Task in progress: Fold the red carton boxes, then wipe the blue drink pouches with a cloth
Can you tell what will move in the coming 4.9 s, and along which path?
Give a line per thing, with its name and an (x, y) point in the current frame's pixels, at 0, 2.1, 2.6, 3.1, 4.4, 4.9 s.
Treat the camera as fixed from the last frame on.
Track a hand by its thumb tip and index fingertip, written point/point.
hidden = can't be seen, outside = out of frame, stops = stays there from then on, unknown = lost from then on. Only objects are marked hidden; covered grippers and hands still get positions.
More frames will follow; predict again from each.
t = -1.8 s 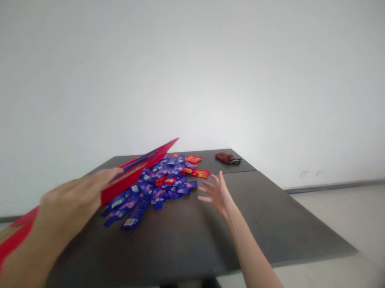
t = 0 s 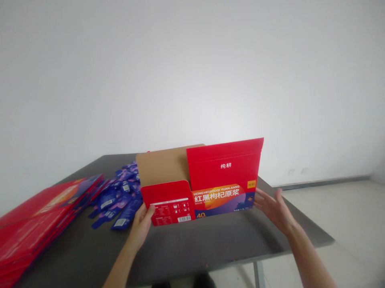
red carton box: (199, 184) (220, 205) (236, 187) (230, 178) (221, 167) (218, 169)
left hand: (155, 204)/(157, 195) (200, 229)/(188, 201) (217, 209)/(208, 191) (215, 199)/(208, 186) (210, 184)/(207, 177) (195, 177)/(197, 175)
right hand: (278, 186)/(250, 187) (247, 251)/(274, 220) (278, 205)/(274, 185) (245, 172)/(245, 168) (270, 163)/(262, 161) (247, 159)/(240, 160)

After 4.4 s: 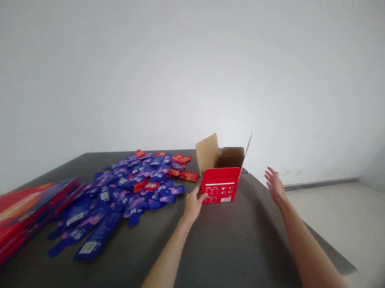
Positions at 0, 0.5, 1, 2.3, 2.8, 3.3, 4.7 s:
red carton box: (221, 174) (216, 175) (220, 196) hidden (238, 209) (218, 191) (219, 170)
left hand: (207, 194)/(204, 185) (189, 186)/(192, 183) (185, 193)/(192, 192) unknown
right hand: (277, 171)/(267, 167) (250, 164)/(241, 164) (258, 192)/(244, 189) unknown

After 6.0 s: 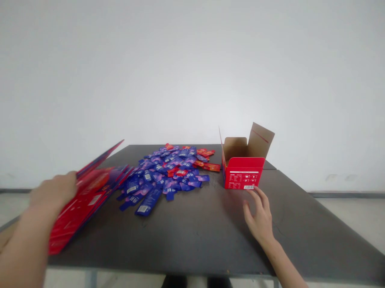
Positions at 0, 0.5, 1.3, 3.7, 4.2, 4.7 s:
red carton box: hidden (165, 142) (254, 208) (217, 213) (177, 191) (261, 220)
right hand: (246, 201)/(247, 190) (308, 164)/(283, 157) (324, 212)/(326, 191) (245, 279)/(255, 239) (201, 273)/(225, 206) outside/(277, 248)

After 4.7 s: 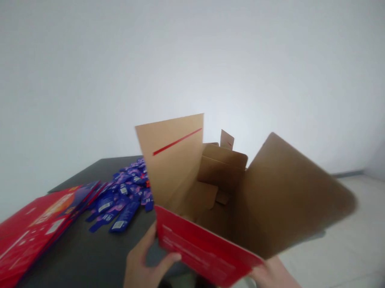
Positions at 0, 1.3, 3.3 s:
red carton box: (224, 142) (217, 161) (210, 162)
red carton box: (223, 208) hidden (252, 177)
red carton box: (39, 224) (39, 224) (88, 158)
left hand: (173, 253)/(161, 223) (208, 167)/(211, 155) (73, 184)/(79, 166)

